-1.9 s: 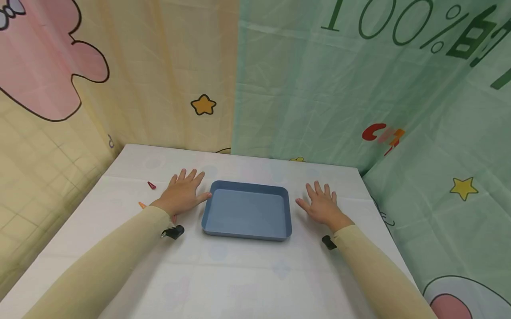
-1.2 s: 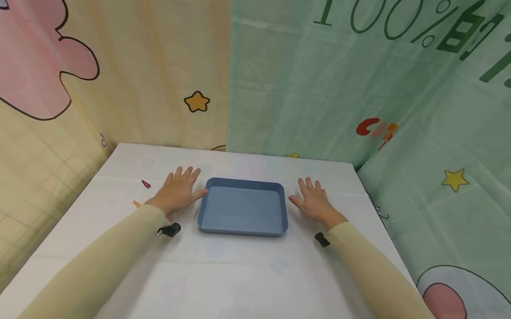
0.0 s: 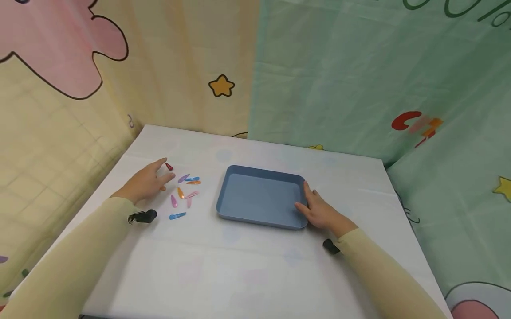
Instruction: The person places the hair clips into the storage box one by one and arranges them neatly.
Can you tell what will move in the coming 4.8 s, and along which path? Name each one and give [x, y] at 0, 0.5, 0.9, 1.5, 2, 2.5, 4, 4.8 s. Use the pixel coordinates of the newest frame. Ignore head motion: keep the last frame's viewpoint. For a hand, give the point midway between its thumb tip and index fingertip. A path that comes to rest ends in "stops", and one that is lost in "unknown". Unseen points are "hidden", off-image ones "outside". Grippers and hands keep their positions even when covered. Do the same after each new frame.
orange hair clip: [163, 188] [163, 188] [161, 187] [159, 188] [160, 188] hidden hidden [241, 171]
left hand: [168, 166] [155, 171] [155, 185] [156, 188] [158, 188] [157, 181] [212, 166] [237, 172]

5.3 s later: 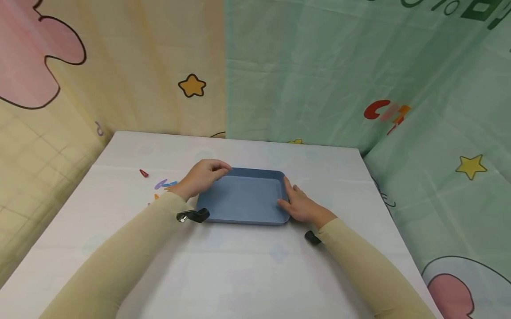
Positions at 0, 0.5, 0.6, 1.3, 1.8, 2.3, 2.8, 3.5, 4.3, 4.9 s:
orange hair clip: [228, 172] [239, 172] [242, 172] [264, 181] [268, 185] [269, 186] [271, 186] stops
left hand: [227, 170] [240, 173] [243, 173] [265, 181] [269, 186] [269, 187] [271, 188] [273, 188] [273, 188] [270, 184]

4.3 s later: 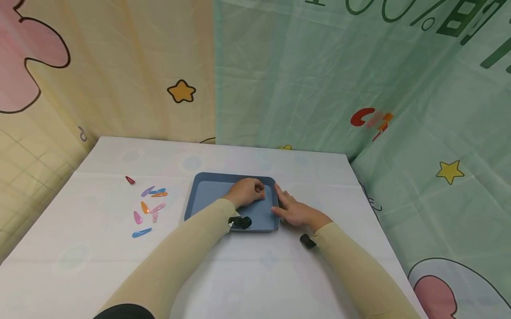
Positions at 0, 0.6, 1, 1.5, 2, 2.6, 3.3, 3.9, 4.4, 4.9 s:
left hand: [263, 193] [260, 190] [251, 182] [225, 168] [175, 159] [125, 169] [126, 179] [127, 179] [126, 180] [130, 172]

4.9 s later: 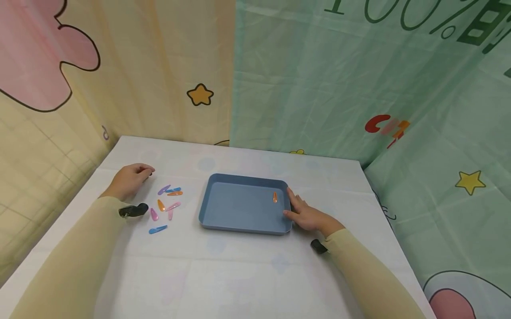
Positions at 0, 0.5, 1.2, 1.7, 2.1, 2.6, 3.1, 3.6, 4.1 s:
red hair clip: [151, 173] [165, 170] [187, 165] [204, 161] [224, 164] [243, 172] [255, 181] [263, 185] [268, 187]
left hand: [149, 171] [160, 166] [186, 164] [205, 159] [223, 162] [241, 175] [254, 183] [262, 186] [267, 187]

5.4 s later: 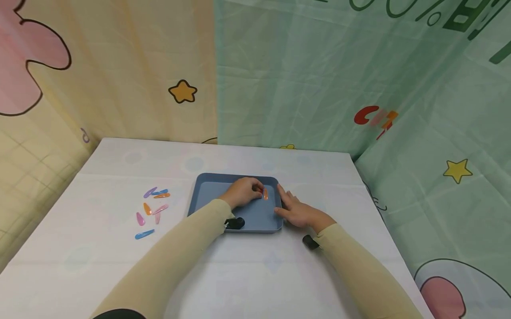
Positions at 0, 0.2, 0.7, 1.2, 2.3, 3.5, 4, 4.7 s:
left hand: [261, 193] [261, 193] [262, 194] [261, 195] [260, 194] [186, 173] [157, 184] [149, 193]

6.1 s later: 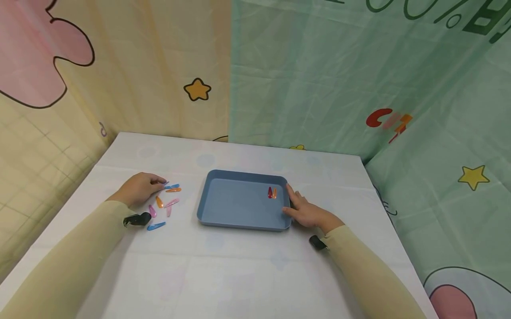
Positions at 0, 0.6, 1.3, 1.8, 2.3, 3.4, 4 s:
purple hair clip: [164, 184] [163, 184] [162, 184] [158, 176] [172, 159] [243, 173] [255, 177]
left hand: [161, 186] [160, 187] [160, 186] [154, 181] [171, 162] [244, 172] [254, 177]

